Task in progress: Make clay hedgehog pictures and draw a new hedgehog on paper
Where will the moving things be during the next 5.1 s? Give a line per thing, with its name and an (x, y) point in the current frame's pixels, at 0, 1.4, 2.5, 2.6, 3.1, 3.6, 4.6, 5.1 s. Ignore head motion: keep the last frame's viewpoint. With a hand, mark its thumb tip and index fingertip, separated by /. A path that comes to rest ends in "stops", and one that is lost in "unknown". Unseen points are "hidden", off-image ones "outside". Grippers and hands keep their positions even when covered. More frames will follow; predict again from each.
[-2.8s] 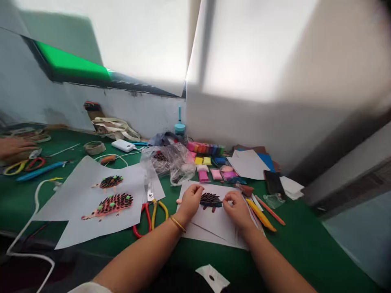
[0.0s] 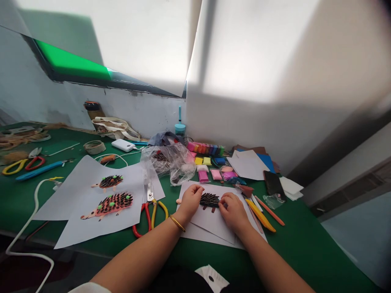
dark sunflower seed: hidden (213, 200) (221, 194) (222, 194) (222, 198) (220, 198) hidden hidden
right hand: (221, 203)/(220, 206) (219, 201)/(216, 197) (226, 194)/(225, 197) (227, 194)/(225, 197) (227, 197)/(226, 200) (224, 197)/(223, 199) (223, 198)/(220, 199) (222, 197)/(219, 199)

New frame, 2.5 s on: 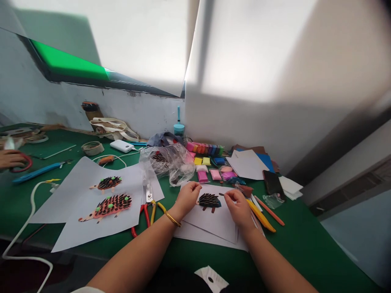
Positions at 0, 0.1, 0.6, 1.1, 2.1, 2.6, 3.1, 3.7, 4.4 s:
left hand: (201, 186)/(202, 189) (199, 187)/(201, 190) (206, 195)/(201, 198) (204, 191)/(201, 191) (203, 191)/(201, 191) (203, 190)/(201, 192) (203, 191)/(201, 193) (204, 187)/(212, 190) (216, 199)/(219, 208)
right hand: (226, 195)/(225, 197) (226, 194)/(225, 197) (227, 197)/(225, 200) (224, 197)/(223, 200) (223, 198)/(220, 199) (222, 198)/(219, 199) (222, 197)/(220, 200) (217, 203)/(213, 197) (221, 202)/(218, 202)

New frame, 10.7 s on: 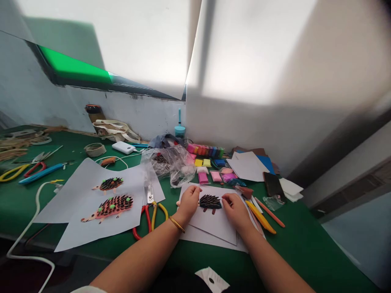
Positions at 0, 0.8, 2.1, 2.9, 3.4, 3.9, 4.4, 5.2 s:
dark sunflower seed: hidden hidden hidden (216, 204) (219, 202) (219, 200) (223, 198) (220, 203)
left hand: (200, 188)/(201, 192) (200, 188)/(201, 192) (197, 183)/(205, 185) (216, 198)/(216, 197) (219, 200)/(216, 205) (214, 192)/(213, 204) (201, 191)/(202, 196) (200, 191)/(202, 196)
right hand: (224, 200)/(221, 199) (222, 200)/(218, 200) (222, 203)/(217, 195) (219, 206)/(216, 206) (222, 205)/(219, 207) (223, 203)/(220, 205) (227, 198)/(225, 199) (223, 203)/(221, 206)

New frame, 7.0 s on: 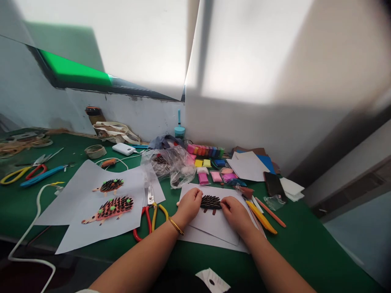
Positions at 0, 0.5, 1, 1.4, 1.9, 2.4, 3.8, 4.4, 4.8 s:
handful of sunflower seeds: hidden hidden hidden (196, 196) (207, 202) hidden hidden hidden hidden
left hand: (200, 192)/(202, 197) (201, 192)/(202, 198) (201, 192)/(202, 198) (196, 184)/(202, 188) (198, 187)/(214, 191) (188, 182)/(192, 189) stops
right hand: (223, 204)/(221, 205) (223, 203)/(219, 203) (223, 203)/(219, 203) (222, 202)/(220, 199) (214, 208)/(210, 205) (226, 199)/(225, 199) (225, 206)/(221, 208) stops

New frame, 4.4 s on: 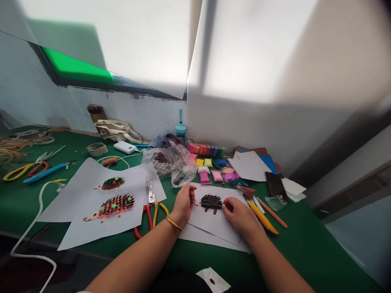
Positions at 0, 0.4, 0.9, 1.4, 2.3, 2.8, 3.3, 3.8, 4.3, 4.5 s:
left hand: (191, 182)/(195, 189) (191, 182)/(195, 189) (191, 182)/(195, 188) (191, 182)/(195, 189) (195, 183)/(211, 187) (197, 188)/(209, 188) (215, 220)/(211, 189) stops
right hand: (226, 207)/(224, 207) (226, 205)/(222, 207) (225, 205)/(222, 208) (225, 205)/(220, 203) (220, 206)/(216, 200) (233, 198)/(228, 196) (228, 200)/(225, 199) stops

